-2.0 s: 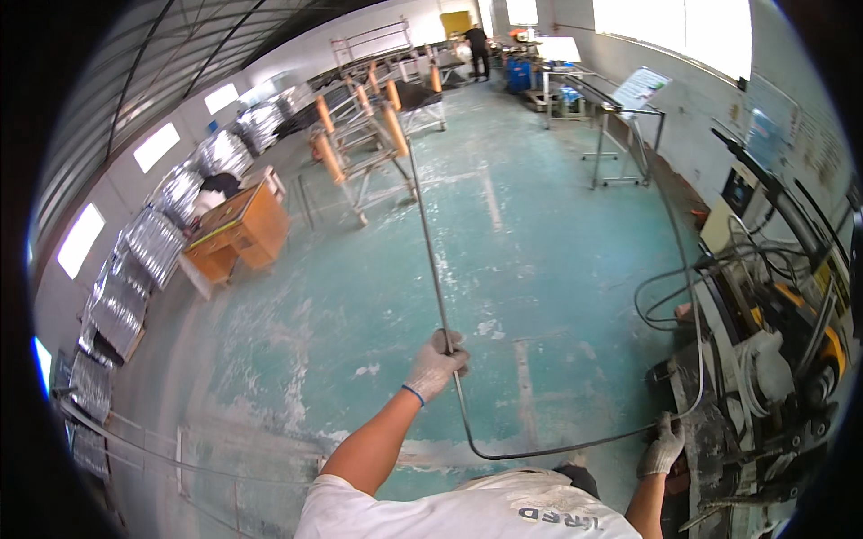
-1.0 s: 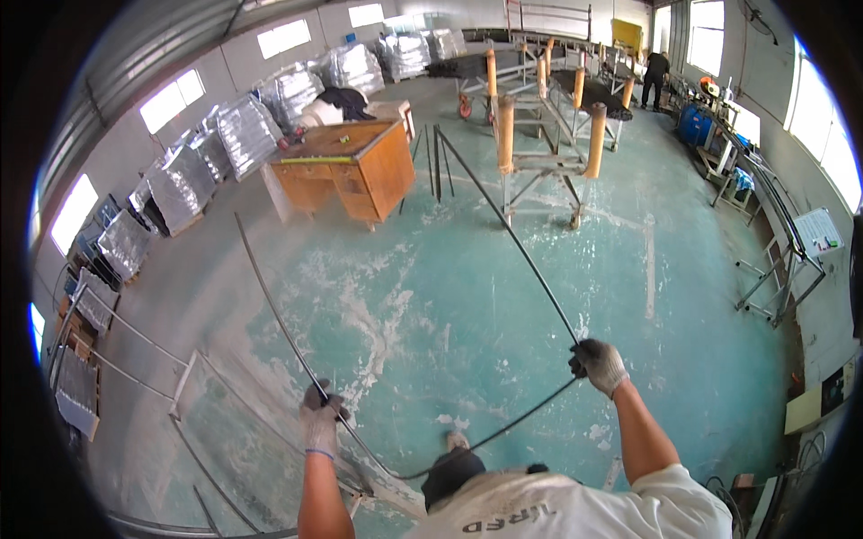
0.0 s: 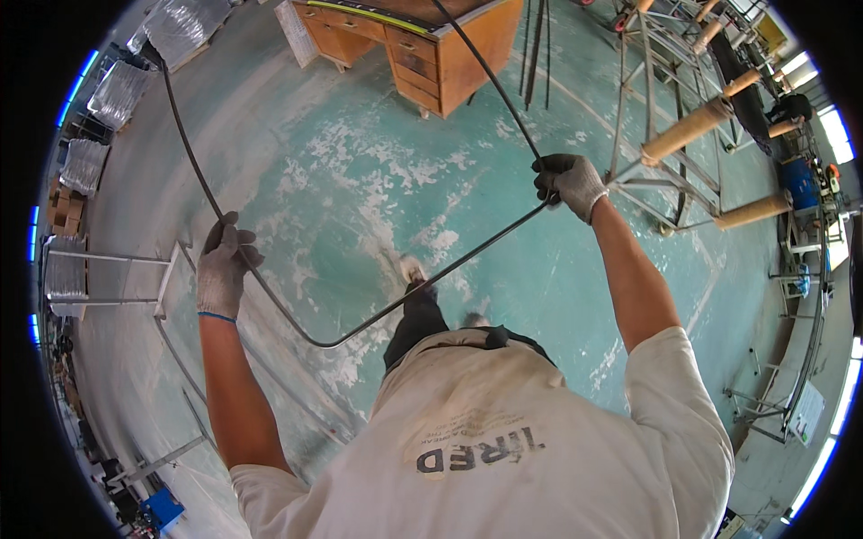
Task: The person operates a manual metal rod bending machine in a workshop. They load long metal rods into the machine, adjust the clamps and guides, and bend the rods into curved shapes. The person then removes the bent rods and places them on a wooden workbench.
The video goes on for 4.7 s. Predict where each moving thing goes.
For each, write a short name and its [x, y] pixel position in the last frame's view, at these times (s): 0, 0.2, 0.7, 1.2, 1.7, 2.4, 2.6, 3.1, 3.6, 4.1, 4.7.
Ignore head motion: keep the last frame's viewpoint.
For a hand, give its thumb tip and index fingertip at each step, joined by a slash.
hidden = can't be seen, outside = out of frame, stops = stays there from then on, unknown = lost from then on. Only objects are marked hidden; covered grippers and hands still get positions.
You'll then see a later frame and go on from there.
U-shaped bent metal rod: [442, 274] [408, 193] [342, 88] [284, 27] outside outside outside outside stops
left hand: [231, 228]/[238, 217] [244, 192]/[252, 184] [266, 139]/[267, 139] [231, 78]/[230, 77] [229, 34]/[229, 32] [260, 19]/[259, 21] [264, 22]/[262, 23] stops
right hand: [542, 178]/[535, 170] [496, 109]/[491, 107] [408, 30]/[406, 30] outside outside outside outside stops

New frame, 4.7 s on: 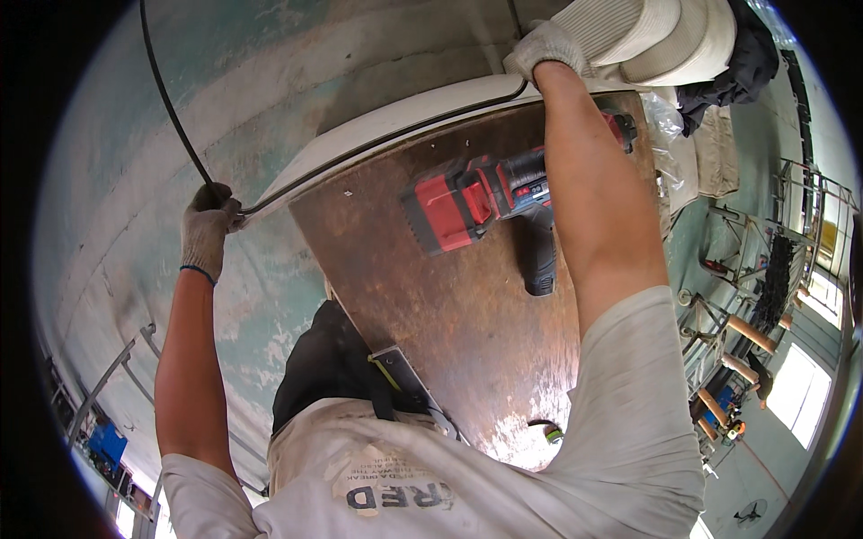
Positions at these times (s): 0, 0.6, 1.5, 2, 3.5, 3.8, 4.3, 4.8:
U-shaped bent metal rod: [388, 137] [380, 139] [383, 140] [382, 143] [482, 448] [464, 482] [477, 512] outside
left hand: [232, 197]/[231, 191] [235, 197]/[233, 189] [237, 197]/[234, 188] [240, 198]/[237, 190] [313, 482]/[307, 484] outside outside outside
right hand: [511, 41]/[527, 36] [515, 39]/[529, 33] [515, 39]/[531, 32] [525, 48]/[533, 37] [593, 387]/[586, 369] [539, 411]/[528, 406] [509, 436]/[500, 425] [464, 423]/[463, 416]

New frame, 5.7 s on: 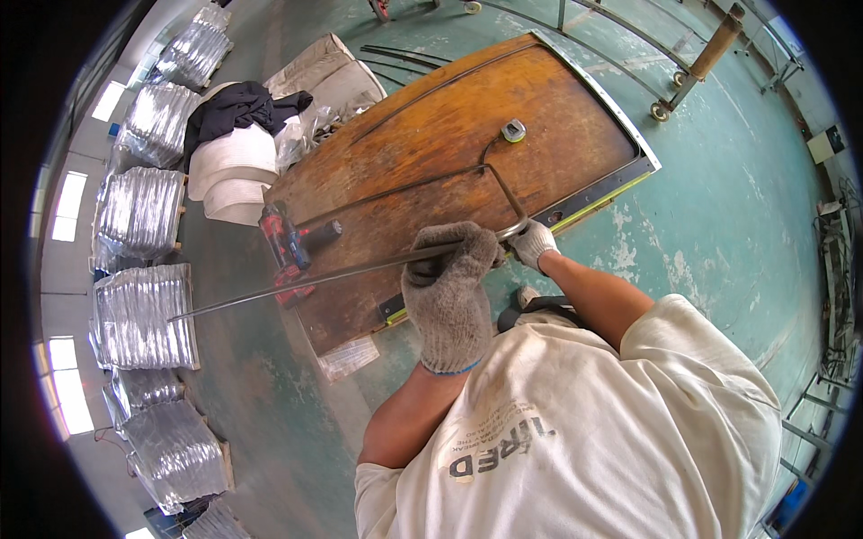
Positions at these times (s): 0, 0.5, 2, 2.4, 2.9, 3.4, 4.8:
U-shaped bent metal rod: [506, 191] [507, 193] [509, 231] [509, 194] [515, 169] [600, 225] [608, 106]
U-shaped bent metal rod: [591, 94] [591, 94] [591, 94] [591, 94] [575, 101] [579, 76] [468, 24]
left hand: [486, 242]/[470, 232] [479, 241]/[471, 231] [426, 343]/[421, 332] [411, 301]/[390, 287] [523, 253]/[494, 246] [684, 349]/[664, 356] [637, 188]/[629, 187]
right hand: [506, 233]/[510, 234] [506, 234]/[509, 234] [539, 148]/[537, 149] [561, 153]/[561, 157] [604, 193]/[604, 178] [620, 136]/[620, 134] [522, 38]/[531, 51]

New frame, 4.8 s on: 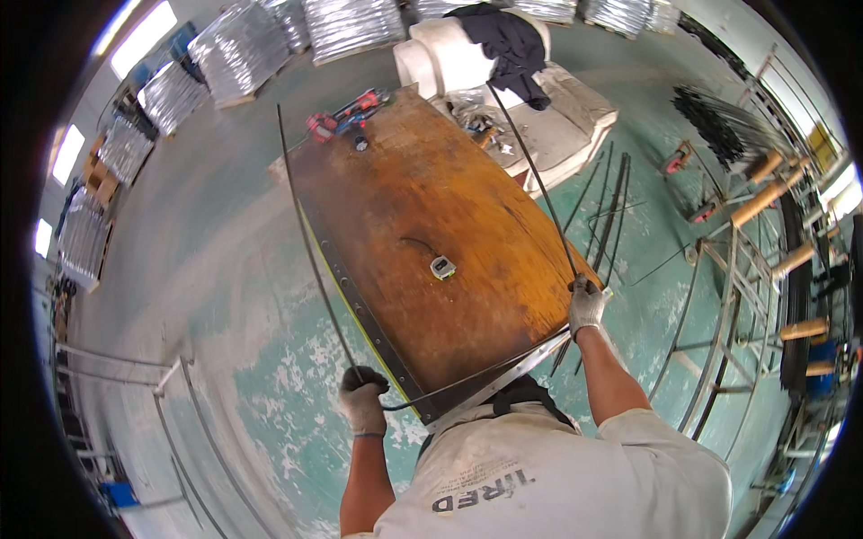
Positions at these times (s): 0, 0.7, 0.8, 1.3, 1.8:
U-shaped bent metal rod: [485, 369] [506, 346] [508, 350] [517, 359] [516, 356]
left hand: [375, 386]/[372, 374] [467, 383]/[465, 376] [464, 387]/[463, 382] [474, 406]/[473, 399] [473, 407]/[471, 397]
right hand: [581, 274]/[572, 288] [568, 275]/[567, 263] [573, 287]/[571, 272] [584, 296]/[587, 281] [583, 294]/[585, 279]

